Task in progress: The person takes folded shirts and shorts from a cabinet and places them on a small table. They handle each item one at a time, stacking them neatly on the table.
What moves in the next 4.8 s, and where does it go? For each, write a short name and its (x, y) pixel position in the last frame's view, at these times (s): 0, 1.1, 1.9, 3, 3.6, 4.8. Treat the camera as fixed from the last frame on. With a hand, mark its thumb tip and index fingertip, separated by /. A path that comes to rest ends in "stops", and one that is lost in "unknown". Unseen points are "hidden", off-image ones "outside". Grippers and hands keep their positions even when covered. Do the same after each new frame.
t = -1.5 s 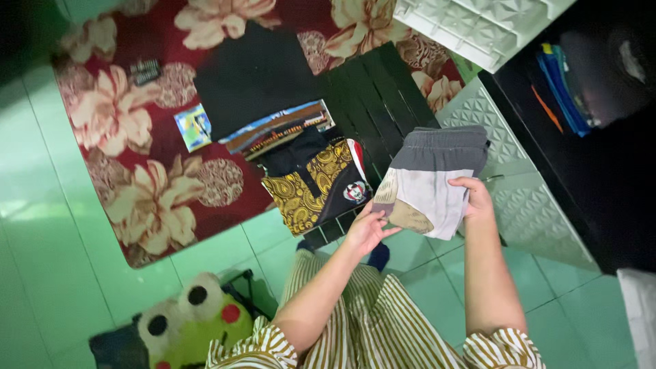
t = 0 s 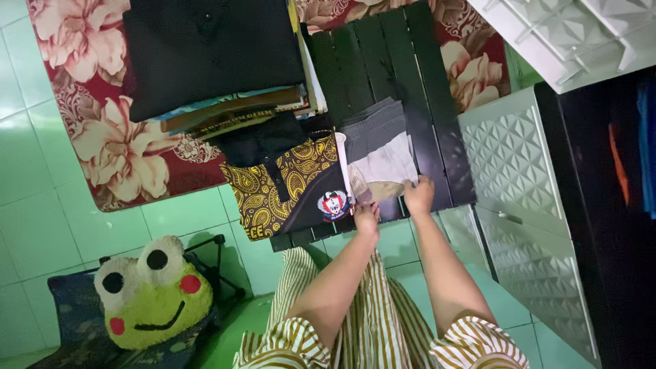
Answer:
gray and white folded shorts: (377, 154) (553, 123) stops
left hand: (367, 196)/(364, 191) (470, 229)/(466, 175) (653, 223)/outside outside outside outside
right hand: (407, 178)/(419, 175) (575, 218)/(604, 218) outside outside outside outside

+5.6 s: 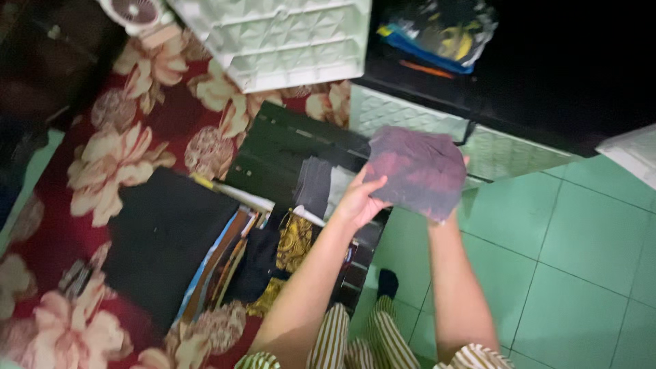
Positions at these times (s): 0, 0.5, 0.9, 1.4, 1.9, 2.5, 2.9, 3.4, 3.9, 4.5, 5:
faded purple folded shorts: (415, 172) (382, 191) (350, 178) (348, 185) (343, 187) (374, 105) stops
left hand: (383, 179)/(384, 157) (367, 231)/(370, 218) (357, 212)/(349, 202) (364, 211)/(359, 204) (369, 210)/(368, 209) (366, 224)/(348, 216) (365, 228)/(360, 219) (375, 268)/(354, 243) (418, 260)/(392, 222) (434, 226)/(412, 171) (409, 185)/(398, 130)
right hand: (453, 158)/(424, 147) (403, 177)/(388, 165) (349, 160)/(335, 150) (365, 179)/(366, 156) (363, 182)/(362, 158) (349, 222)/(346, 197) (357, 226)/(357, 215) (387, 260)/(388, 239) (463, 239)/(481, 197) (491, 204)/(520, 161) (455, 169)/(482, 132)

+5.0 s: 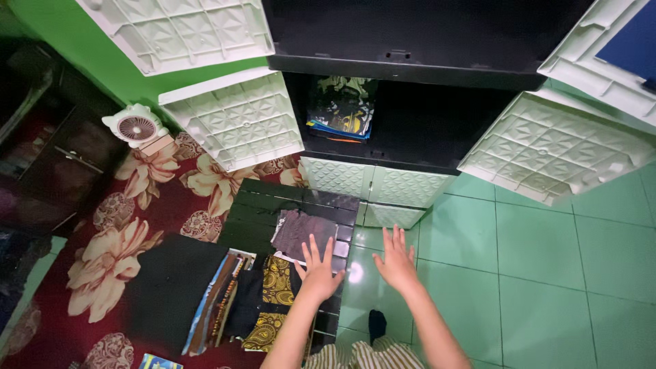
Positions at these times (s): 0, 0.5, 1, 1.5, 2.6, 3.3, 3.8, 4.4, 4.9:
black, white and yellow printed shorts: (341, 106) (341, 106) (341, 106) (341, 106) (341, 106) (364, 62) (360, 92) (348, 197) (349, 237)
left hand: (344, 274)/(329, 238) (339, 241)/(331, 205) (349, 208)/(338, 174) (346, 167)/(338, 135) (344, 135)/(342, 110) (346, 134)/(345, 114) (335, 116)/(345, 116) (331, 198)/(336, 180) (325, 249)/(328, 230)
right hand: (375, 257)/(387, 229) (367, 233)/(381, 208) (371, 186)/(381, 158) (374, 142)/(386, 122) (347, 88)/(355, 66) (354, 76)/(356, 76) (361, 124)/(353, 111) (386, 198)/(363, 199) (372, 248)/(370, 232)

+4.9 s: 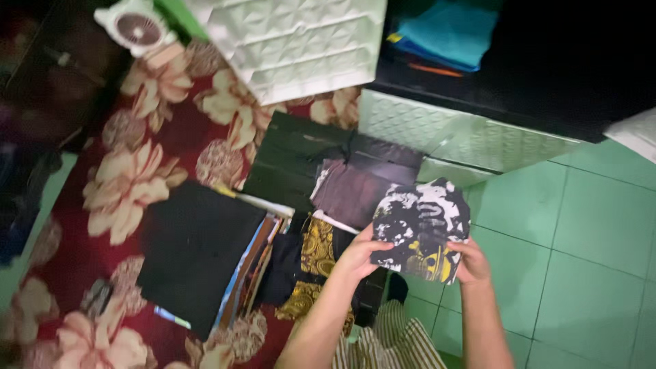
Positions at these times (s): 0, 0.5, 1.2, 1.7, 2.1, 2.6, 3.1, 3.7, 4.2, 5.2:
black, white and yellow printed shorts: (420, 231) (402, 216) (358, 204) (355, 200) (361, 204) stops
left hand: (390, 250)/(393, 218) (383, 252)/(375, 223) (380, 231)/(373, 225) (370, 240)/(362, 235) (388, 241)/(388, 235) (386, 251)/(397, 242) (418, 272)/(416, 274) (387, 297)/(353, 268) (390, 334)/(345, 303) (460, 327)/(403, 320)
right hand: (448, 246)/(444, 222) (434, 228)/(425, 197) (378, 194)/(375, 161) (385, 197)/(382, 188) (401, 205)/(399, 196) (402, 209)/(404, 193) (376, 234)/(371, 209) (380, 274)/(386, 233) (396, 332)/(400, 282) (466, 292)/(443, 248)

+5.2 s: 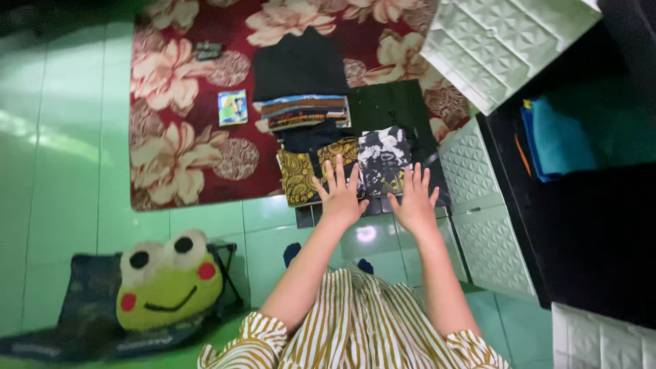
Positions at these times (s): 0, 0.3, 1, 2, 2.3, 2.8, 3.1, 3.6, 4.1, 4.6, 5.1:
left hand: (367, 204)/(355, 164) (355, 228)/(339, 191) (360, 260)/(349, 230) (348, 219)/(342, 206) (348, 219)/(343, 206) (350, 218)/(344, 206) (350, 216)/(344, 204) (358, 217)/(350, 208) (410, 213)/(416, 193) (430, 201)/(449, 178) (522, 163)/(536, 142)
right hand: (390, 197)/(409, 167) (383, 210)/(396, 181) (368, 250)/(376, 228) (368, 215)/(371, 213) (368, 215)/(371, 213) (369, 212)/(373, 210) (370, 209)/(374, 207) (377, 210)/(381, 205) (423, 203)/(425, 203) (452, 190)/(466, 185) (526, 175)/(552, 169)

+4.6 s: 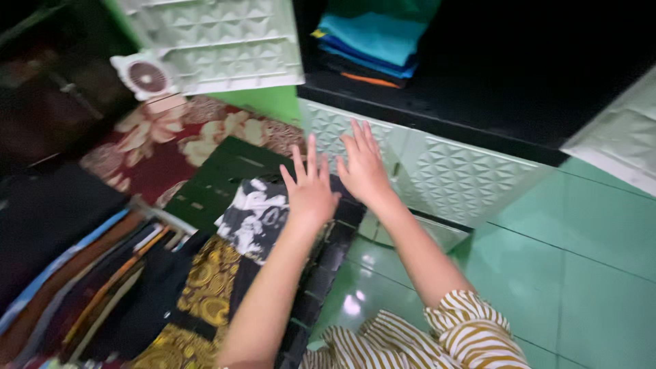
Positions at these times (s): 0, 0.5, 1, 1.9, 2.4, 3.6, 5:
turquoise folded garment: (377, 29) (377, 29) (377, 29) outside outside (375, 6) (381, 7)
left hand: (338, 198)/(321, 154) (355, 57)/(335, 17) (332, 21)/outside (363, 7)/(347, 12) (345, 6)/(348, 6) (369, 30)/(357, 39) (384, 36)/(373, 34)
right hand: (339, 160)/(344, 138) (374, 65)/(383, 31) (372, 48)/(387, 9) (372, 49)/(392, 7) (414, 24)/(415, 30) (441, 5)/(414, 33) (420, 13)/(418, 13)

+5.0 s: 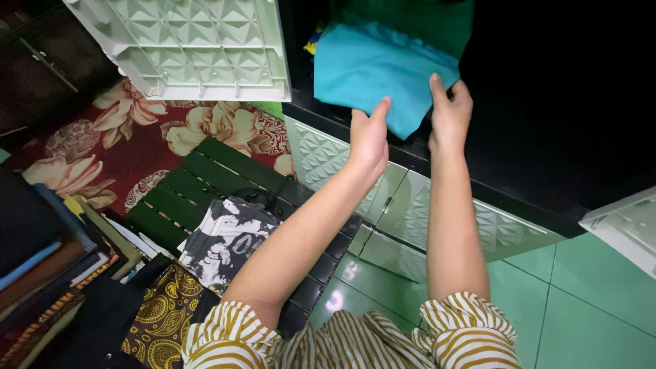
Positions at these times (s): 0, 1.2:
turquoise folded garment: (387, 67) (371, 108)
left hand: (386, 97)/(376, 88) (357, 110)/(360, 106)
right hand: (434, 78)/(431, 76) (447, 100)/(389, 96)

